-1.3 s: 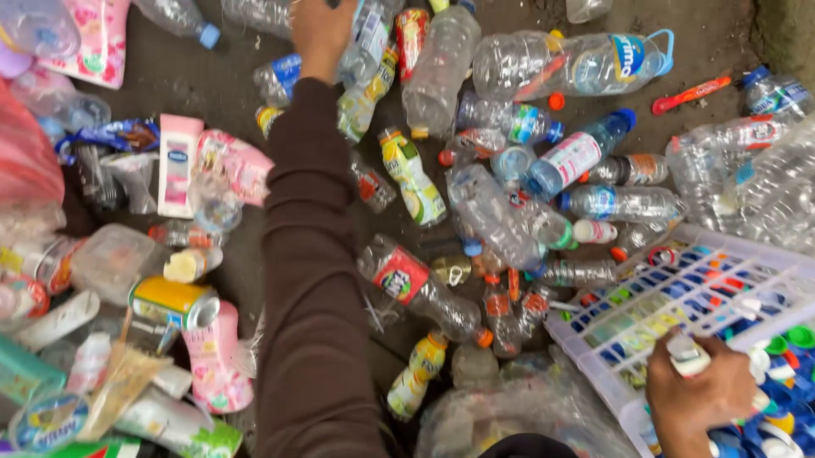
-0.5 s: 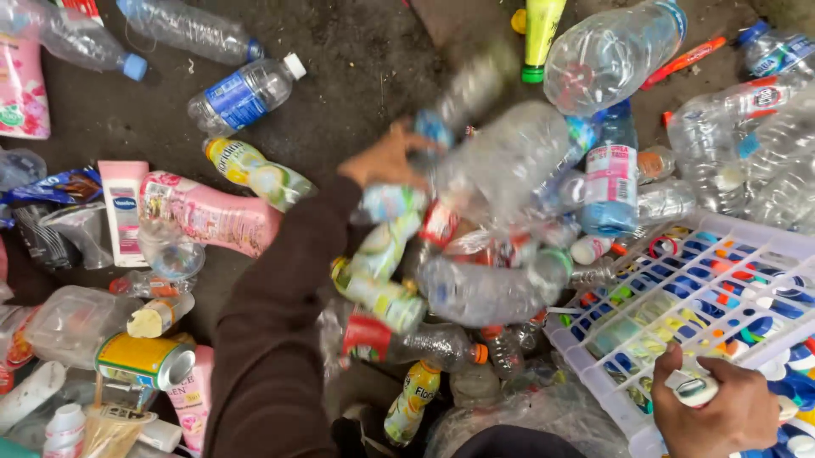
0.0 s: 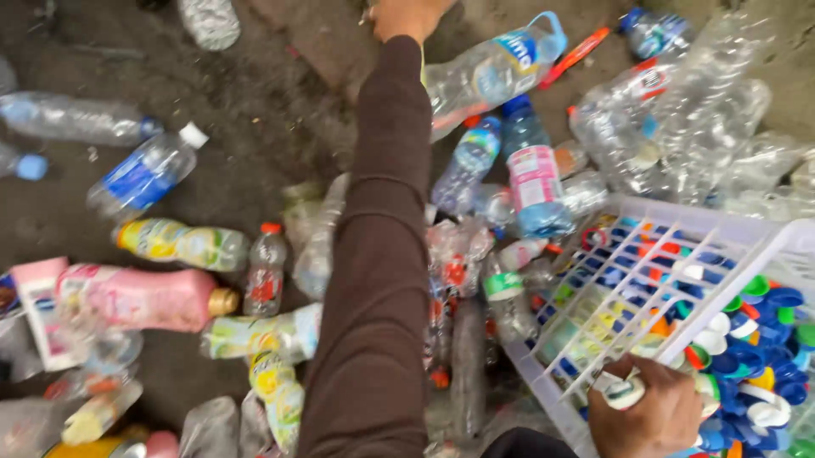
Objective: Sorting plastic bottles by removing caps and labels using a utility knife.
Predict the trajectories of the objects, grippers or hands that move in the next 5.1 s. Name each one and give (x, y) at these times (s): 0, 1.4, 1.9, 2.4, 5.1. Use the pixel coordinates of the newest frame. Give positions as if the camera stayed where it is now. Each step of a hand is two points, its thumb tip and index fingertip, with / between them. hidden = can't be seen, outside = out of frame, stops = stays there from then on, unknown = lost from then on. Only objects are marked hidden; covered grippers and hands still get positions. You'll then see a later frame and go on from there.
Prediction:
red, white and blue utility knife: (621, 391) hidden (787, 233) outside hidden
large clear Prima bottle: (490, 74) (490, 74) (494, 238) hidden (479, 404)
small bottle with blue-green label: (467, 165) (467, 165) (519, 261) (454, 320) hidden
green bottle with yellow label: hidden hidden (328, 400) hidden (234, 377)
right hand: (612, 372)/(636, 364) (778, 246)/(754, 256) (775, 221)/(762, 236) (811, 229)/(809, 235) outside

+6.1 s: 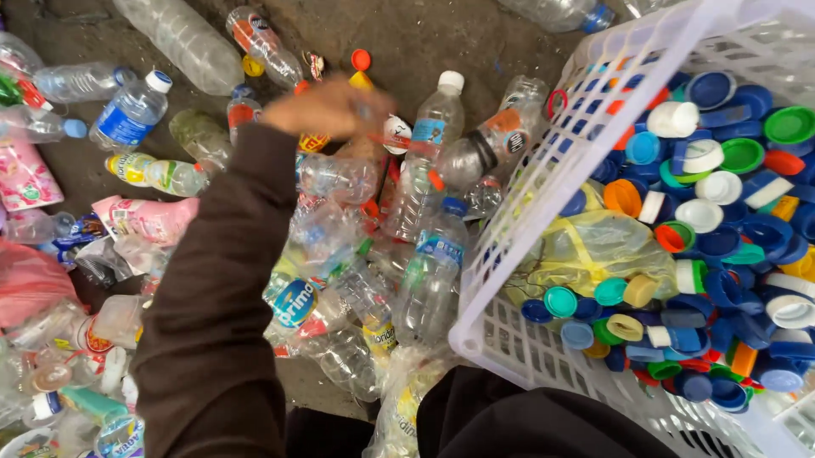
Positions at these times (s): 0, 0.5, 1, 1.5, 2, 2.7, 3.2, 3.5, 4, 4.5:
red, white and blue utility knife: hidden hidden outside outside outside outside outside outside (756, 389) (787, 286)
blue-tinted bottle with blue cap: hidden hidden (328, 180) (347, 231) (347, 231) (347, 231) (347, 231) (347, 231) (347, 231) (350, 199)
pink and white bottle label: (342, 239) (342, 239) (342, 239) (342, 239) (342, 239) (342, 239) (342, 239) (342, 239) (342, 239) (346, 206)
Fruit Tea bottle with yellow cap: (325, 127) (325, 69) stops

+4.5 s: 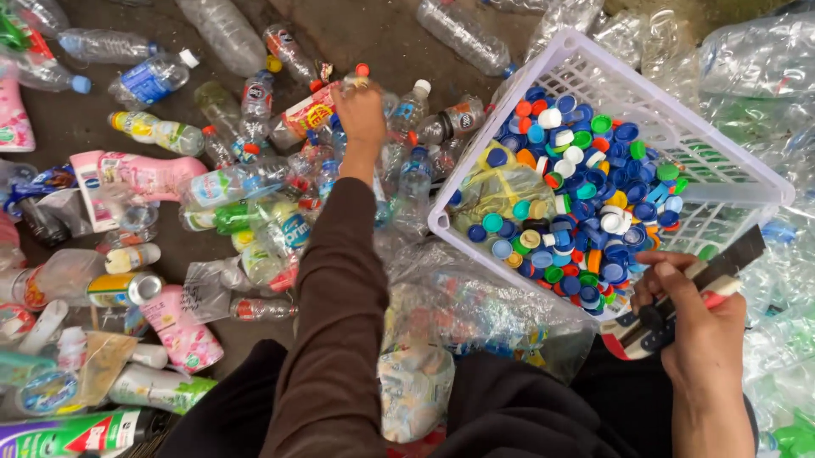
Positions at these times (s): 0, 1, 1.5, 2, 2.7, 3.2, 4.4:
red, white and blue utility knife: (681, 295) (616, 259) (577, 295) outside outside outside outside
blue-tinted bottle with blue cap: (346, 216) (352, 174) (392, 242) (443, 457) outside outside outside
pink and white bottle label: (345, 219) (352, 177) (398, 279) outside outside outside outside
left hand: (368, 96)/(373, 95) (349, 169)/(326, 159) (426, 302)/(387, 243) (436, 440)/(414, 381) (422, 415)/(433, 387) (420, 421)/(420, 380) (424, 419)/(411, 374)
right hand: (662, 271)/(650, 260) (622, 232)/(643, 224) (566, 266)/(579, 254) outside/(504, 440) outside outside/(467, 455) outside

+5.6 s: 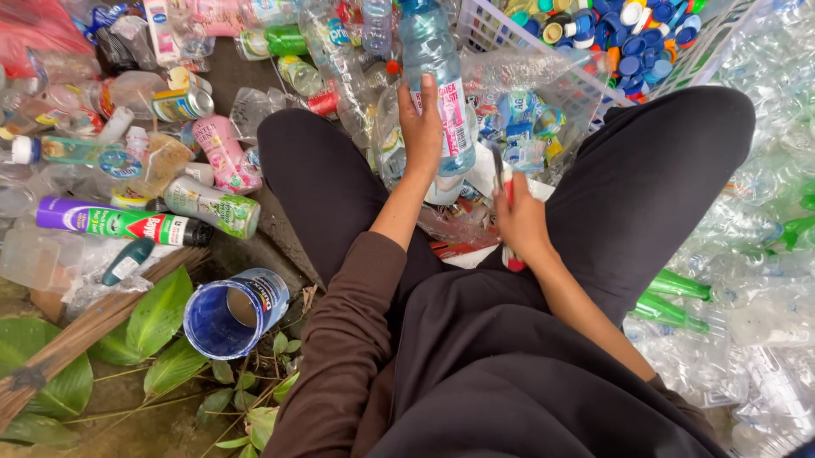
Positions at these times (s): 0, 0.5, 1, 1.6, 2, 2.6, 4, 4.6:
red, white and blue utility knife: (507, 204) (492, 169) (500, 164) (482, 197) (505, 210) (507, 211) (501, 189) (505, 200)
blue-tinted bottle with blue cap: (436, 83) (444, 101) (451, 103) (433, 104) (430, 98) (439, 103) stops
pink and white bottle label: (447, 118) (455, 139) (459, 140) (445, 132) (444, 122) (449, 123) (456, 129) (451, 132)
left hand: (425, 82)/(429, 78) (442, 100)/(434, 92) (451, 100)/(441, 95) (419, 98)/(436, 99) (414, 88)/(431, 99) (430, 89)/(442, 97) (437, 96)/(447, 104) (438, 98)/(444, 111)
right hand: (499, 196)/(506, 177) (471, 170)/(484, 167) (489, 161)/(498, 142) (481, 204)/(488, 188) (483, 201)/(490, 170) (474, 193)/(486, 157) (495, 179)/(490, 149) (482, 195)/(475, 155)

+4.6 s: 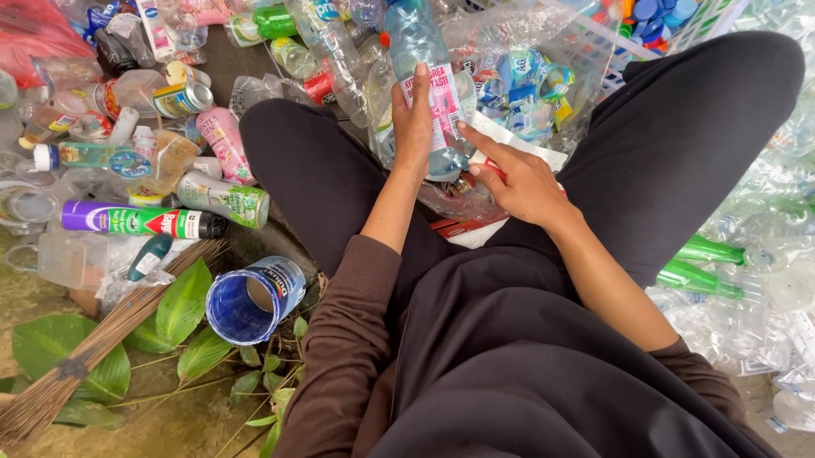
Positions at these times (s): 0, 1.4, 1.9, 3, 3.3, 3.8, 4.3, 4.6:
red, white and blue utility knife: (499, 174) (494, 176) (512, 183) (506, 185) (484, 182) (479, 177) (491, 195) (513, 177)
blue-tinted bottle with blue cap: (427, 83) (422, 78) (428, 87) (416, 81) (399, 77) (393, 73) (410, 74) (420, 73)
pink and white bottle label: (438, 107) (427, 113) (433, 112) (430, 106) (424, 108) (428, 111) (444, 115) (464, 81)
left hand: (419, 72)/(430, 85) (405, 76)/(421, 78) (426, 79)/(424, 67) (417, 77)/(406, 65) (401, 81)/(379, 66) (416, 91)/(386, 76) (437, 98)/(402, 78) (401, 84)/(413, 79)
right hand: (475, 171)/(464, 129) (482, 169)/(477, 127) (475, 178)/(462, 138) (469, 173)/(464, 127) (459, 169)/(459, 126) (463, 163)/(465, 120) (473, 143)/(472, 108) (514, 128)/(504, 87)

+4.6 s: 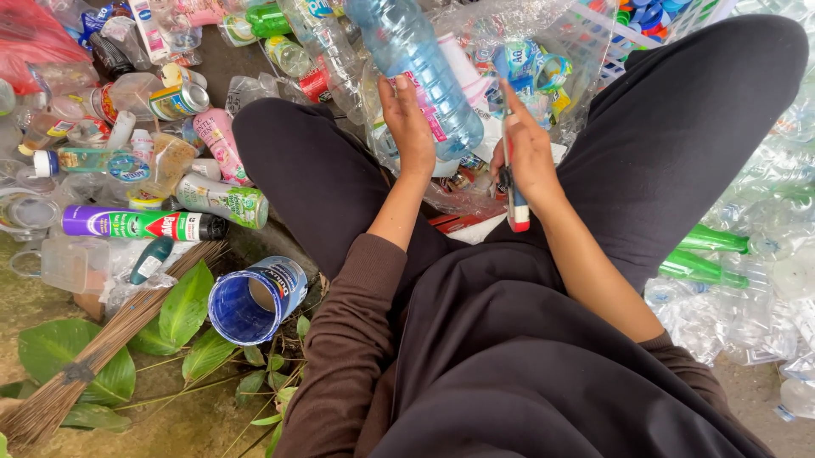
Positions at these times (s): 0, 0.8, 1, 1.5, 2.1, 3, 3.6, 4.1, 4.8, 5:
red, white and blue utility knife: (513, 172) (518, 177) (511, 185) (509, 173) (534, 146) (533, 156) (575, 127) (533, 140) (597, 122) (605, 119)
blue-tinted bottle with blue cap: (416, 70) (429, 76) (419, 72) (370, 70) (475, 85) (512, 87) (572, 67) (506, 78) (444, 84) (464, 90)
pink and white bottle label: (461, 76) (484, 80) (480, 88) (473, 126) (445, 170) (433, 110) (416, 148) (424, 130) hidden hidden
left hand: (398, 81)/(410, 76) (418, 92)/(428, 72) (421, 81)/(435, 71) (368, 76)/(382, 57) (485, 99)/(471, 83) (380, 70)/(401, 59) (468, 163)/(451, 138) (471, 88)/(476, 86) (468, 117)/(465, 93) (463, 131)/(469, 106)
right hand: (512, 123)/(501, 82) (533, 127)/(520, 107) (526, 138)/(514, 121) (530, 116)/(520, 120) (494, 151)/(500, 122) (514, 118)/(516, 111) (566, 87)/(574, 69) (492, 130)/(519, 91) (534, 97)/(549, 80) (543, 101)/(541, 93)

